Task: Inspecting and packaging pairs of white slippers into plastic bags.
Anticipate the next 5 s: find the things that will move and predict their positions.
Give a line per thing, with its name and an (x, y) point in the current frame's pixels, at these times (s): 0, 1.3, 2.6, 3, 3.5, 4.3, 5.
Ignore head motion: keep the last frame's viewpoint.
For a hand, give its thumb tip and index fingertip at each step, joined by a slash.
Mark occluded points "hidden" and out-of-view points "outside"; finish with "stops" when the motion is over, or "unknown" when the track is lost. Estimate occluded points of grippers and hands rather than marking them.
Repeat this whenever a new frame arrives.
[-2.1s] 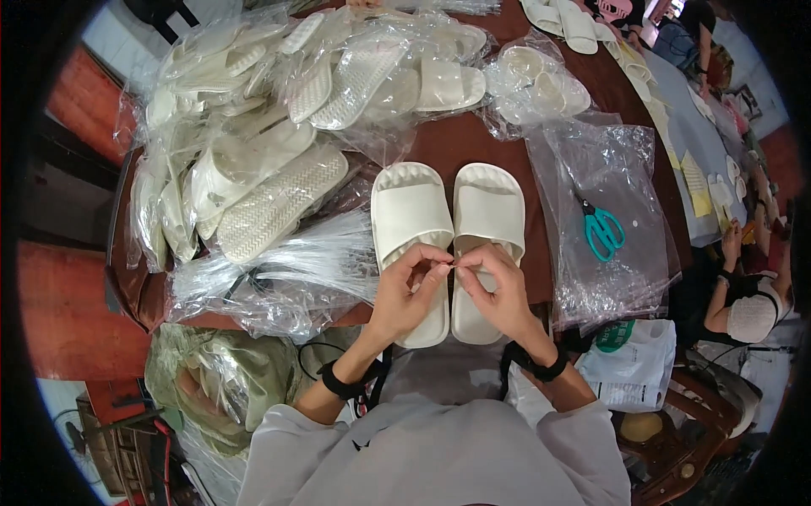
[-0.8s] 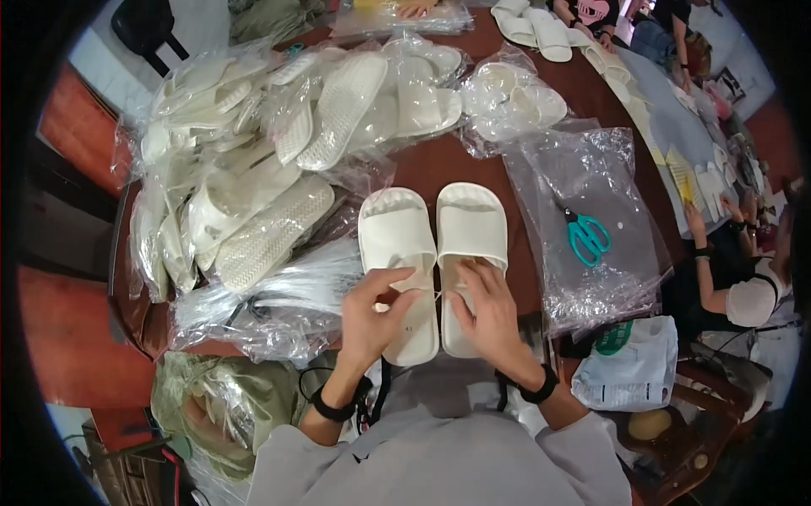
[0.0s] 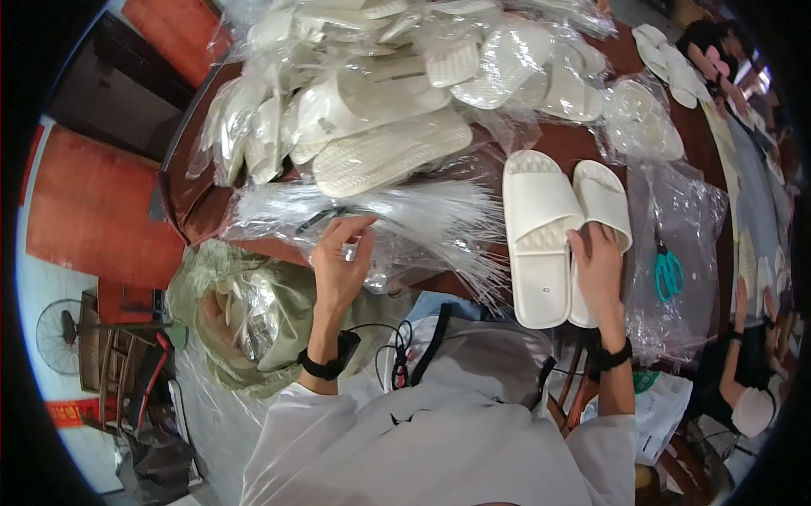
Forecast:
thin plastic tag loop: hidden (490, 280) (572, 159) (579, 153) (580, 188) (572, 166) (569, 158)
left hand: (367, 233)/(372, 219) (472, 239)/(496, 247) (585, 186)/(588, 204) (573, 167)/(572, 181) (580, 165)/(574, 172) (575, 146)/(569, 143) (575, 170)/(575, 177)
right hand: (571, 235)/(583, 225) (520, 342)/(515, 334) (598, 270)/(589, 275) (590, 255)/(579, 258) (586, 232)/(576, 234) (590, 242)/(584, 237) (596, 182)/(589, 173)

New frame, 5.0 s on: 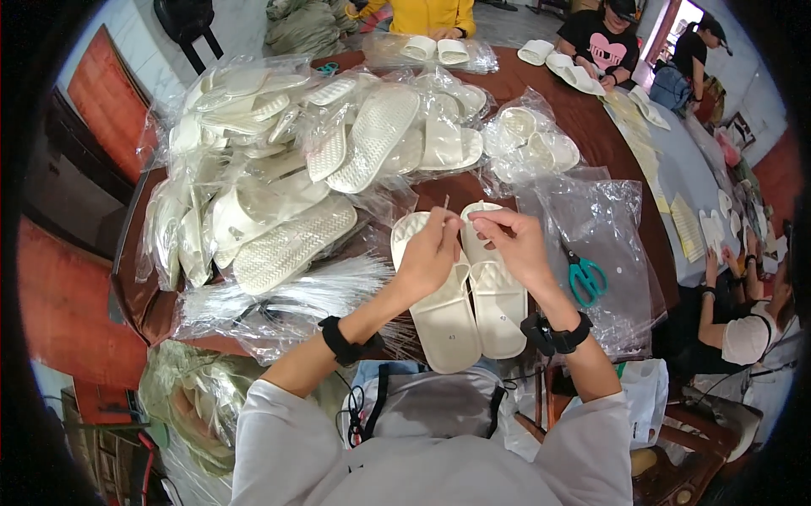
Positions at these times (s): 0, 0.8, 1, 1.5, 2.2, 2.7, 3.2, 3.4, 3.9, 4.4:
white slipper (left foot): (438, 297) (438, 297) (438, 297) (423, 275) (420, 288) (413, 300) stops
thin plastic tag loop: (447, 209) (455, 243) (456, 242) (452, 233) (456, 225) (462, 251) (461, 224) stops
left hand: (453, 220)/(457, 225) (451, 298)/(458, 293) (448, 283)/(452, 279) (444, 267)/(446, 258) (444, 288)/(444, 272) (468, 319)/(472, 306) (460, 231)/(458, 219) (454, 232)/(456, 227) stops
right hand: (479, 223)/(472, 216) (450, 217)/(448, 214) (443, 220)/(443, 216) (448, 225)/(447, 221) (454, 208)/(453, 208) (467, 211)/(464, 212) (472, 221)/(470, 217) (480, 221)/(479, 217) (477, 226)/(475, 220) (477, 229)/(477, 223)

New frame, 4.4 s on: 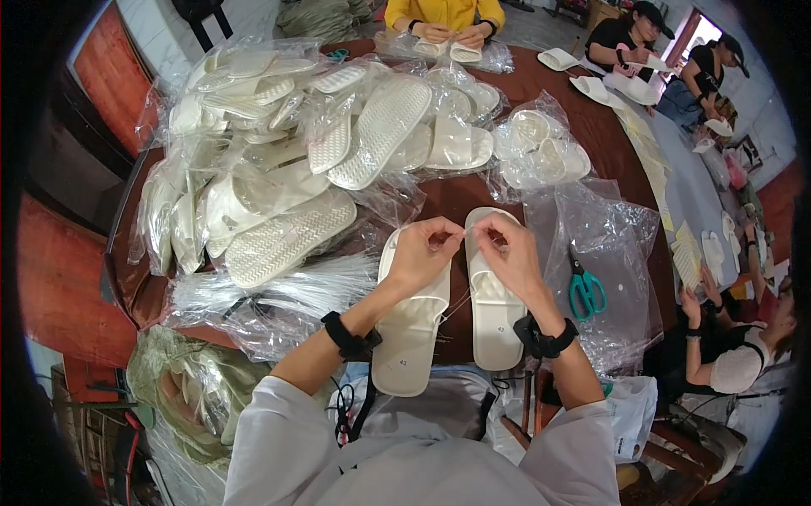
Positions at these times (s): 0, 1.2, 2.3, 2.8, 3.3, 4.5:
white slipper (left foot): (409, 312) (409, 312) (423, 309) (439, 313) (531, 345) (627, 242)
white slipper (right foot): (495, 293) (495, 293) (499, 284) (496, 285) (564, 324) (650, 232)
left hand: (459, 238)/(461, 236) (458, 240)/(458, 239) (434, 290)/(426, 228) (457, 285)/(434, 218) (440, 292)/(435, 257) (514, 264)/(502, 256)
right hand: (481, 236)/(482, 230) (473, 244)/(475, 238) (469, 284)/(478, 280) (469, 280)/(480, 285) (562, 291)/(549, 302) (643, 231)/(646, 239)

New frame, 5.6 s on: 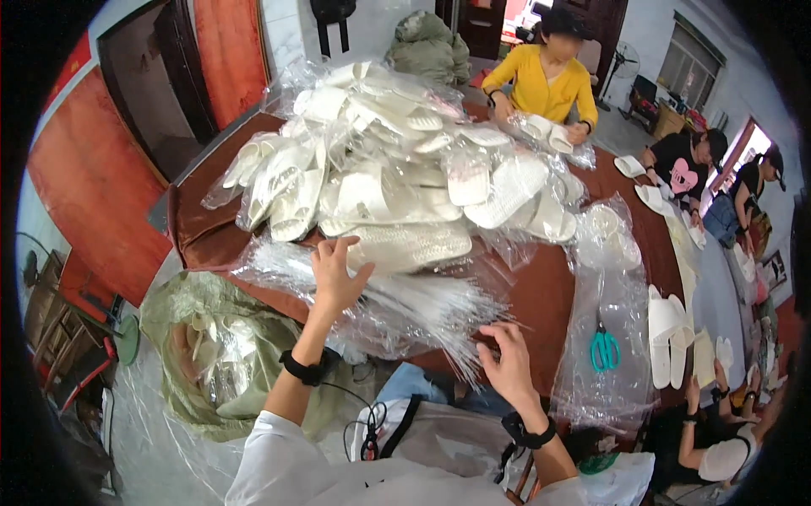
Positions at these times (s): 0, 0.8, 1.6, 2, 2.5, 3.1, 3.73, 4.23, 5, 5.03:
teal scissors: (603, 347) (603, 347) (603, 347) (603, 347) (603, 347) (603, 347) (603, 347) (603, 347) (576, 326) (574, 323)
clear plastic bag: (387, 209) (395, 202) (420, 270) (430, 270) (406, 200) (199, 243) (428, 289) (422, 298) (444, 293) (445, 296)
white slipper (right foot): (387, 200) (399, 184) (388, 249) (408, 229) (448, 188) (409, 237) hidden hidden hidden hidden
white slipper (left foot): hidden hidden (440, 287) (449, 288) (439, 253) (416, 306) (425, 304) stops
left hand: (366, 267)/(352, 237) (375, 202)/(375, 196) (369, 298)/(347, 290) (382, 259)/(383, 247) (387, 84)/(397, 75) (196, 124)/(221, 105) (444, 179)/(466, 174) (423, 193)/(447, 183) (445, 202)/(463, 202) (452, 204)/(468, 205)
right hand: (484, 345)/(488, 329) (486, 335)/(488, 323) (483, 307)/(489, 285) (496, 310)/(497, 306) (480, 321)/(486, 307) (458, 328)/(465, 304) (598, 349)/(605, 347) (608, 347)/(623, 338) (563, 338)/(579, 321) (561, 332)/(576, 316)

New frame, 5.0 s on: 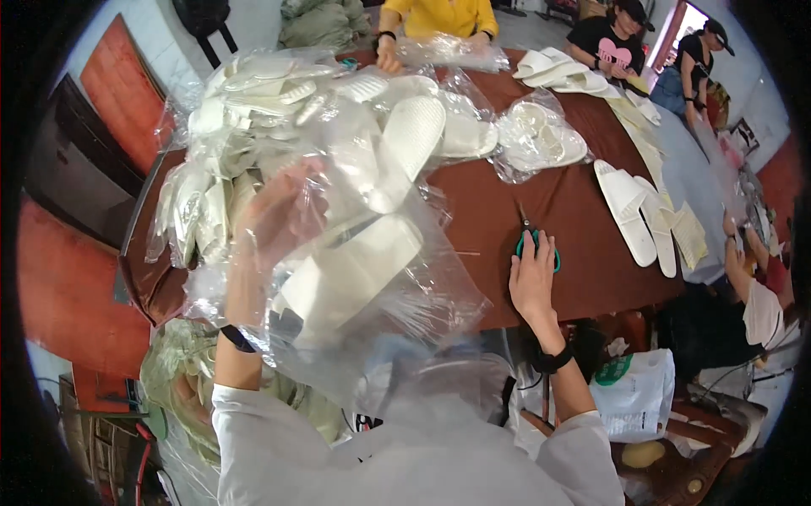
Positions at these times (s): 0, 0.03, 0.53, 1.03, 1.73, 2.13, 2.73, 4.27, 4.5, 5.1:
teal scissors: (531, 240) (527, 238) (532, 246) (538, 256) (560, 409) (564, 398) hidden hidden hidden hidden
clear plastic bag: (355, 259) (354, 263) (399, 282) (421, 287) (434, 290) (433, 292) (471, 276) (514, 264) (528, 265) (587, 259)
left hand: (292, 176)/(317, 165) (298, 174)/(322, 166) (378, 179)/(398, 181) (330, 201)/(339, 203) (354, 184)/(356, 184) (348, 190)/(350, 192) (386, 200)/(394, 198) (448, 192)/(430, 207) (445, 198)/(427, 209) (523, 244)/(530, 215)
right hand: (519, 258)/(531, 235) (515, 253)/(527, 230) (483, 202)/(476, 206) (503, 272)/(535, 247) (540, 410)/(566, 409) (542, 401)/(569, 401) (564, 388)/(582, 390) (588, 289)/(585, 296) (597, 293)/(599, 303) (635, 266)/(640, 267)

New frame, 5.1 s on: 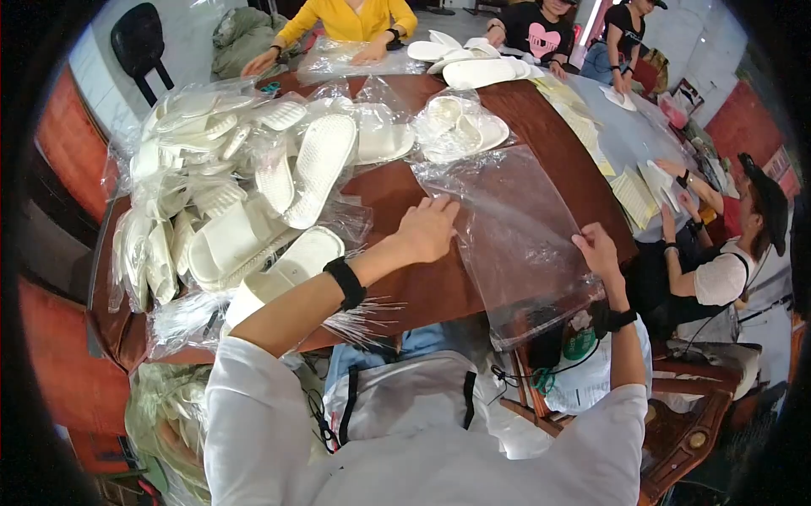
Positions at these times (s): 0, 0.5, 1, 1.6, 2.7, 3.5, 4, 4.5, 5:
white slipper (right foot): (237, 243) (237, 243) (237, 243) (237, 243) (237, 243) (203, 260) (274, 281) (383, 278) (407, 289)
white slipper (left foot): (286, 272) (286, 272) (286, 272) (286, 272) (286, 272) (230, 335) (250, 371) (322, 322) (339, 319)
left hand: (449, 236)/(453, 206) (437, 228)/(451, 196) (453, 244)/(442, 207) (306, 343)/(305, 304) (248, 289)/(219, 264) (173, 302)/(173, 304) (227, 297)/(226, 293) (346, 272)/(345, 266) (339, 269)/(328, 256)
right hand: (576, 236)/(581, 236) (484, 317)/(495, 301) (500, 297)/(513, 263) (487, 248)/(502, 218) (422, 253)/(449, 225) (423, 254)/(432, 232) (359, 226)/(354, 215) (411, 281)/(412, 256) (433, 265)/(440, 241)

